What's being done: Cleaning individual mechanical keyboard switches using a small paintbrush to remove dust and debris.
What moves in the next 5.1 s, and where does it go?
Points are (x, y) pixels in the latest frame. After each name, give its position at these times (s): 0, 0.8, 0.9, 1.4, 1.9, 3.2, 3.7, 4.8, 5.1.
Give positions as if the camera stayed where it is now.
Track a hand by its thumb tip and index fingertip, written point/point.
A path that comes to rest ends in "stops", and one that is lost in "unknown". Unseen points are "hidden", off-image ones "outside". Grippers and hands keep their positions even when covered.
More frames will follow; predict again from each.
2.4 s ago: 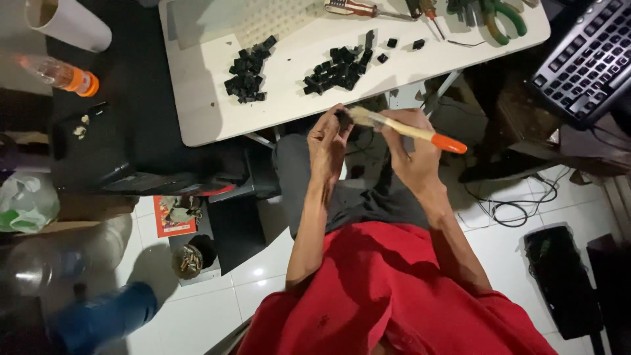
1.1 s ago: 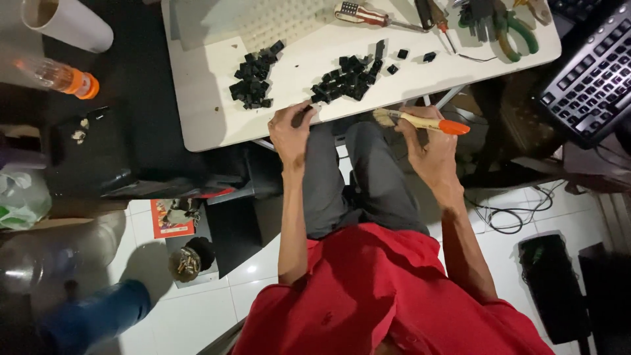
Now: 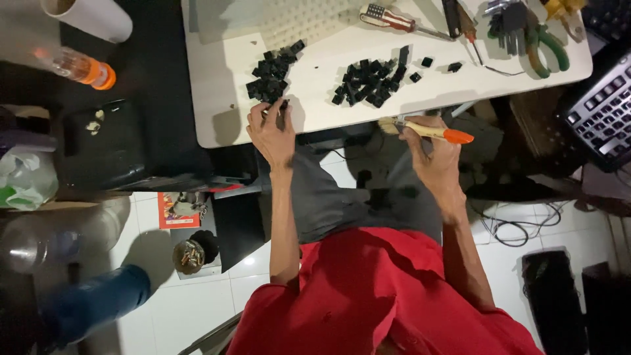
wooden paintbrush with orange tip: (426, 130) (421, 136) (422, 135) (423, 138) (433, 146) (428, 146) (443, 137) (415, 137) (414, 132)
small black keycap: (283, 104) (365, 135) (364, 133) (372, 128) (376, 129) (372, 135) (377, 128) (369, 132) (373, 127)
left hand: (290, 104)/(284, 100) (370, 137)/(369, 123) (368, 137)/(363, 121) (376, 132)/(371, 113) (375, 132)/(373, 117) (375, 136)/(379, 130) (368, 128)/(376, 121) (368, 130)/(371, 124) (372, 132)/(371, 122)
right hand: (404, 128)/(407, 121) (404, 133)/(402, 129) (399, 133)/(401, 128) (399, 137)/(404, 131) (409, 137)/(411, 131) (405, 140)/(402, 135) (419, 133)/(421, 123) (399, 136)/(400, 128) (397, 135)/(403, 128)

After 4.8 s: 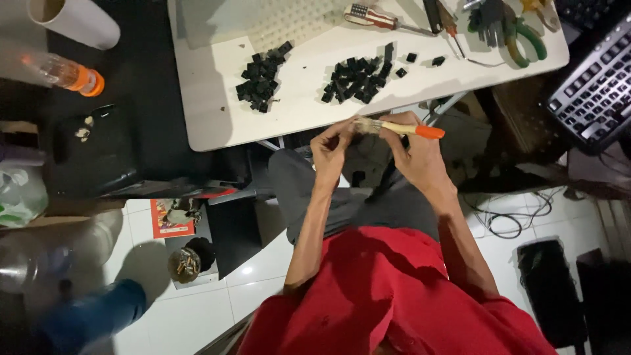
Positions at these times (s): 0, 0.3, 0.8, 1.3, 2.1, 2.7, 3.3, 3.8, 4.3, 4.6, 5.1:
wooden paintbrush with orange tip: (398, 128) (397, 124) (400, 128) (406, 122) (387, 136) (410, 124) (412, 127) (409, 127) (405, 129) (407, 130) (414, 131)
small black keycap: (354, 128) (358, 124) (355, 121) (351, 123) (347, 129) (329, 116) (321, 102) stops
small black keycap: (262, 107) (262, 107) (262, 107) (262, 107) (262, 107) (262, 107) (262, 107) (261, 108) (261, 110) (328, 121) (354, 127)
left hand: (353, 127)/(356, 121) (357, 129)/(356, 119) (353, 125)/(354, 116) (345, 123)/(350, 117) (342, 123)/(351, 123) (325, 116)/(327, 110) (317, 97)/(317, 93) (269, 109)/(260, 101) (265, 112)/(258, 103) (337, 126)/(323, 114) (355, 132)/(348, 108)
right hand: (382, 129)/(382, 121) (381, 128)/(386, 121) (375, 129)/(380, 121) (385, 126)/(389, 119) (371, 133)/(370, 126) (388, 126)/(392, 117) (394, 127)/(396, 118) (390, 130)/(391, 120) (386, 130)/(386, 122) (383, 129)/(383, 120) (397, 129)/(395, 120)

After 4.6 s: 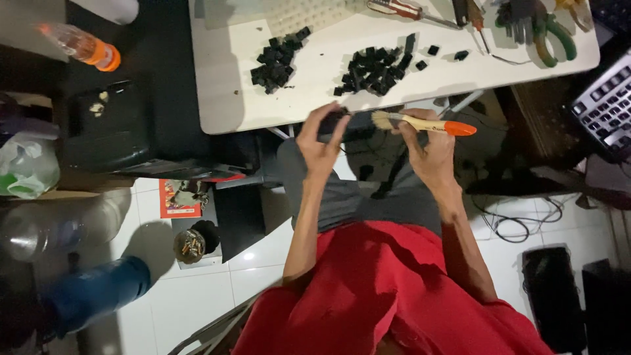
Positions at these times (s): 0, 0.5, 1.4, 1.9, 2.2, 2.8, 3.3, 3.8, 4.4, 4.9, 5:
wooden paintbrush with orange tip: (423, 124) (431, 127) (418, 123) (411, 122) (413, 127) (408, 129) (426, 125) (413, 120) stops
small black keycap: (343, 111) (369, 119) (369, 119) (370, 121) (367, 122) (363, 106) (364, 113) stops
left hand: (351, 117)/(338, 103) (369, 124)/(364, 98) (365, 125)/(359, 98) (360, 126)/(356, 100) (367, 125)/(356, 98) (360, 107)/(363, 100) (357, 112)/(363, 104) (364, 116)/(368, 111) (366, 117)/(365, 102) (362, 112)/(361, 97) (359, 115)/(358, 100)
right hand: (398, 122)/(399, 114) (413, 123)/(412, 114) (395, 125)/(401, 118) (394, 124)/(395, 118) (392, 131)/(392, 122) (389, 124)/(393, 121) (402, 119)/(404, 110) (394, 123)/(397, 112) (403, 127)/(407, 127) (390, 120)/(391, 114) (398, 125)/(405, 122)

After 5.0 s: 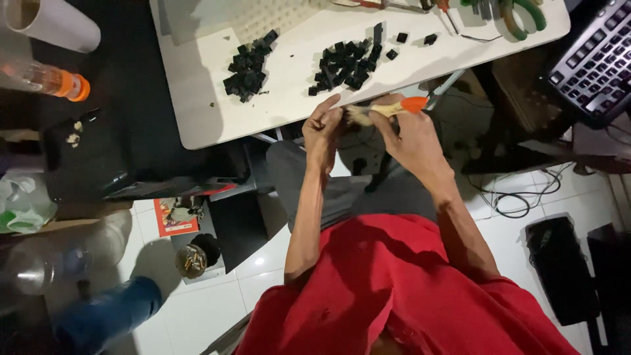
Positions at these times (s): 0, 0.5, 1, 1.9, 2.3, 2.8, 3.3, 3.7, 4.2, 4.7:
wooden paintbrush with orange tip: (387, 110) (393, 112) (384, 99) (407, 107) (390, 109) (403, 116) (402, 110) (412, 110) (406, 113) (399, 115)
small black keycap: (344, 113) (338, 109) (354, 106) (350, 112) (339, 107) (342, 107) (337, 111) (304, 93) stops
left hand: (339, 112)/(337, 97) (330, 111)/(328, 94) (348, 114)/(345, 99) (355, 118)/(347, 101) (340, 112)/(335, 98) (339, 111)/(339, 99) (329, 112)/(338, 113) (316, 93)/(305, 89) (247, 100)/(231, 89) (242, 105)/(231, 99)
right hand: (376, 118)/(383, 114) (375, 117)/(373, 113) (367, 106)/(363, 103) (390, 107)/(383, 100) (372, 113)/(379, 108) (378, 110)/(376, 99) (380, 109)/(385, 101) (390, 106)/(390, 97) (387, 110)/(386, 99) (386, 111)/(382, 105)

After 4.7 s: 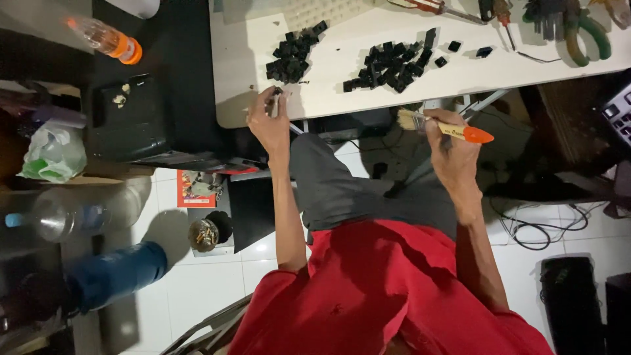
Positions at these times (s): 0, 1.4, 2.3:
wooden paintbrush with orange tip: (445, 128) (421, 126) (450, 133)
small black keycap: (278, 91) (395, 128) (381, 129)
left hand: (283, 94)/(274, 87) (392, 131)/(396, 118) (377, 136)/(375, 123)
right hand: (431, 122)/(428, 115) (400, 126)/(393, 127) (428, 124)/(420, 116)

